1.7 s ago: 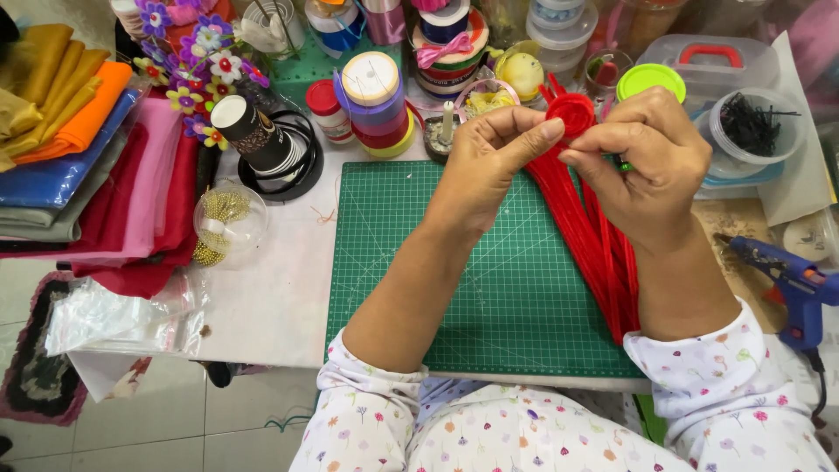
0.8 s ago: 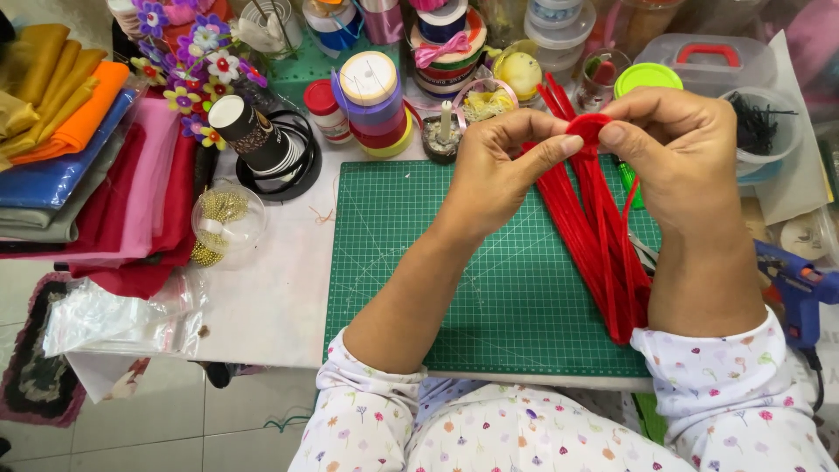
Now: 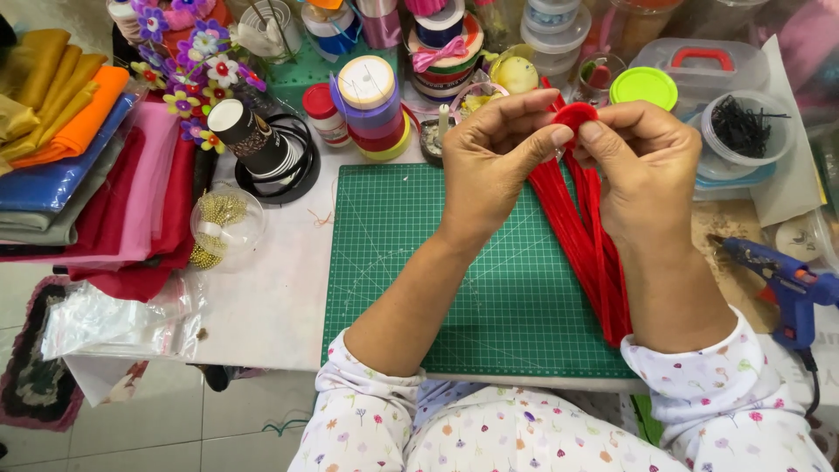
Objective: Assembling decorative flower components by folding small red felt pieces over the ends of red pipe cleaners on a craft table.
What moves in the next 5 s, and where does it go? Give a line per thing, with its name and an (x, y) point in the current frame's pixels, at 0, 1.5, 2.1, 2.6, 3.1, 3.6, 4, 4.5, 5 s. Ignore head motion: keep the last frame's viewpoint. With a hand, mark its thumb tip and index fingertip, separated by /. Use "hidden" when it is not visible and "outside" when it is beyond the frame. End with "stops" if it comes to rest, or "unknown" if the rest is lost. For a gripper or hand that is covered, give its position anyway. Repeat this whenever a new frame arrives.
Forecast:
coiled red pipe cleaner: (574, 119) (567, 139) (531, 147) (493, 182) (496, 189) (495, 186) (488, 182) stops
blue hot glue gun: (791, 279) (791, 279) (791, 279) (791, 279) (787, 277) (775, 270) (769, 274) (776, 279) (777, 283)
left hand: (567, 133)/(554, 99) (562, 149)/(556, 147) (519, 157)/(522, 150) (485, 188)/(489, 186) (488, 198)/(489, 192) (488, 196)/(489, 192) (482, 191)/(483, 187) stops
right hand: (584, 125)/(591, 118) (568, 135)/(569, 133) (631, 221)/(635, 186) (786, 332)/(833, 327) (765, 299)/(797, 290) (763, 288)/(779, 293) (755, 319)/(799, 301) (761, 336)/(786, 320) (754, 337)/(782, 326)

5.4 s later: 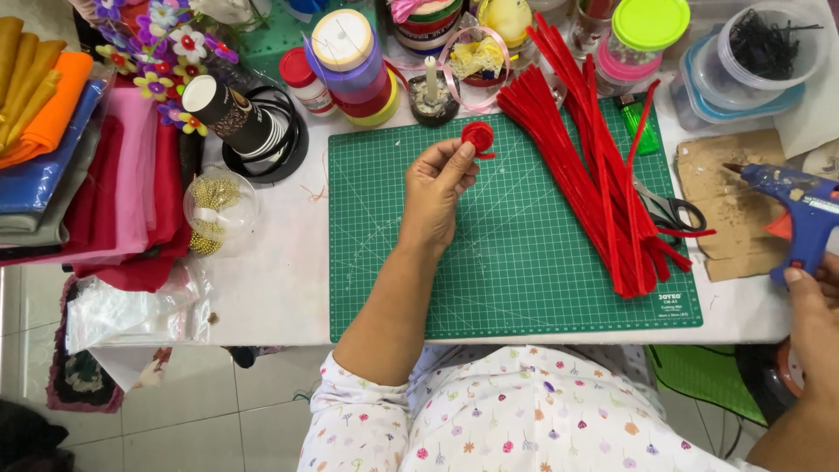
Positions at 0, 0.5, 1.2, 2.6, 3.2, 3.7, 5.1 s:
coiled red pipe cleaner: (477, 138) (479, 139) (483, 140) (506, 150) (509, 161) (505, 165) (511, 158)
blue hot glue gun: (806, 202) (790, 203) (777, 188) stops
left hand: (471, 147)/(472, 145) (471, 150)/(473, 145) (476, 151)/(479, 150) (503, 156)/(505, 157) stops
right hand: (794, 272)/(814, 253) (792, 263)/(817, 245) (624, 191)/(623, 187) (514, 158)/(512, 151) (516, 163)/(513, 163) (512, 168)/(506, 167) (516, 157)/(516, 151)

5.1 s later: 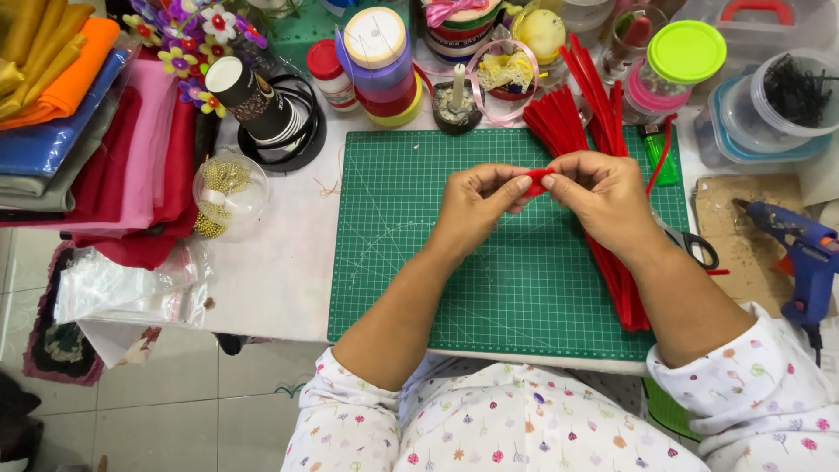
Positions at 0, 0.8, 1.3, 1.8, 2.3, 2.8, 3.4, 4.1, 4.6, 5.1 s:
coiled red pipe cleaner: (537, 180) (534, 182) (538, 182) (537, 187) (533, 181) (531, 185) (532, 194) (511, 178) (484, 167) hidden
single red pipe cleaner: (653, 177) (653, 177) (653, 177) (653, 177) (653, 177) (653, 177) (653, 177) (653, 177) (660, 140) (550, 241)
left hand: (533, 180)/(533, 173) (532, 181)/(530, 174) (539, 181)/(535, 174) (533, 179)/(534, 176) (537, 188)/(534, 182) (537, 190)/(534, 185) (529, 187)/(527, 175) (505, 173)/(500, 154) (473, 156)/(472, 152) (536, 153)/(545, 137)
right hand: (543, 179)/(543, 173) (541, 182)/(539, 176) (544, 178)/(544, 172) (544, 184)/(541, 182) (541, 180)/(543, 169) (538, 184)/(538, 175) (538, 185)/(535, 180) (634, 142)/(632, 132) (641, 162)/(648, 176) (565, 193)/(552, 189)

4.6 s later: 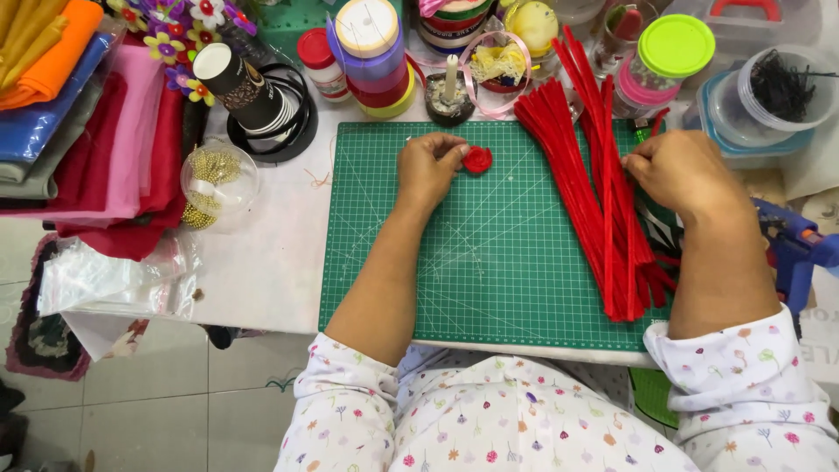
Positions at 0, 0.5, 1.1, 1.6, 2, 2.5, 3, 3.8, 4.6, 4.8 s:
single red pipe cleaner: (652, 134) (543, 230) (608, 34) (625, 90) (700, 74) (676, 62) (716, 76) (658, 87) (723, 107) (720, 91)
left hand: (466, 148)/(466, 144) (529, 143)/(538, 128) (549, 87)/(546, 80) (568, 110)/(559, 94) (611, 108)/(607, 92) (601, 90)/(603, 69) (614, 108)/(619, 85) (589, 116)/(592, 97) (616, 127)/(619, 115) (609, 121)/(621, 103)
right hand: (632, 156)/(639, 170) (558, 183)/(545, 180) (660, 46)/(672, 35) (612, 100)/(625, 98) (676, 77)/(675, 77) (651, 72)/(656, 70) (680, 82)/(671, 91) (609, 97)/(604, 97) (638, 107)/(632, 111) (633, 97)/(637, 98)

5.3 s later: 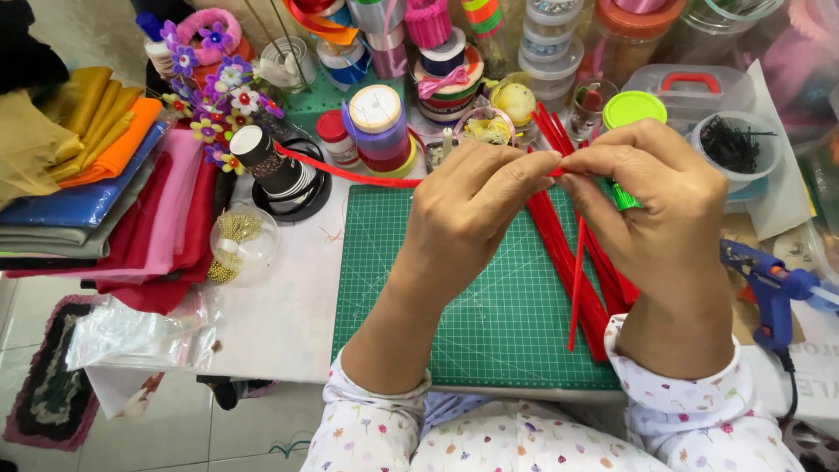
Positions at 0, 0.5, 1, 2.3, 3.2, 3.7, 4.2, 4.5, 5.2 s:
single red pipe cleaner: (556, 170) (593, 168) (596, 158) (593, 166) (531, 139) (528, 151) (506, 191) (518, 185) (550, 149)
left hand: (538, 175)/(555, 157) (581, 183)/(565, 138) (584, 176)/(553, 122) (577, 183)/(530, 132) (527, 152)/(465, 69) (528, 148)/(487, 104) (514, 195)/(498, 97) (525, 184)/(488, 71) (554, 151)/(481, 58)
right hand: (564, 162)/(568, 159) (604, 155)/(606, 161) (608, 155)/(600, 158) (602, 162)/(601, 161) (536, 167)/(560, 134) (534, 155)/(544, 153) (520, 201)/(507, 181) (525, 185)/(518, 170) (562, 149)/(559, 135)

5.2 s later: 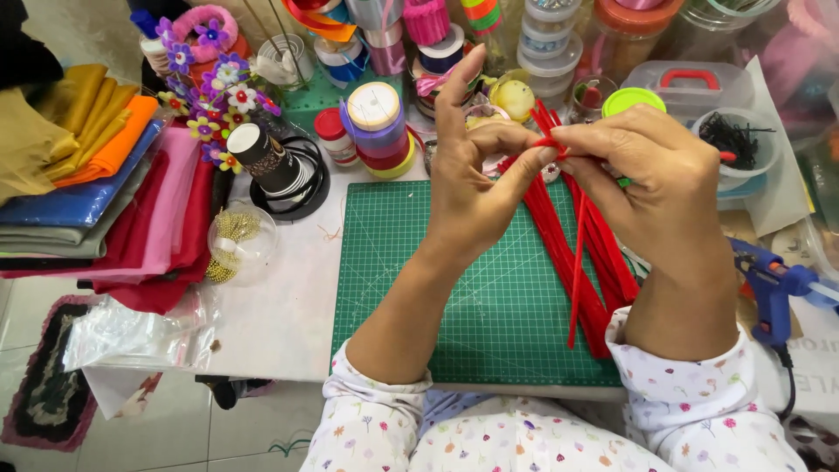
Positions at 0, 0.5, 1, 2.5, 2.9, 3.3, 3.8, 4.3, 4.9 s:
single red pipe cleaner: (551, 147) (533, 175) (552, 139) (528, 188) (551, 134) (552, 160) (542, 163) (552, 148) (542, 164)
left hand: (555, 149)/(481, 56) (534, 175)/(503, 65) (554, 140)/(487, 61) (529, 189)/(524, 94) (553, 146)/(507, 72) (556, 167)/(508, 67) (549, 172)/(515, 74) (558, 152)/(497, 59) (543, 167)/(515, 77)
right hand: (563, 147)/(559, 133) (532, 176)/(528, 161) (562, 145)/(559, 129) (539, 189)/(522, 171) (560, 128)/(560, 123) (567, 159)/(559, 145) (549, 166)/(541, 157) (568, 138)/(556, 136) (552, 158)/(547, 163)

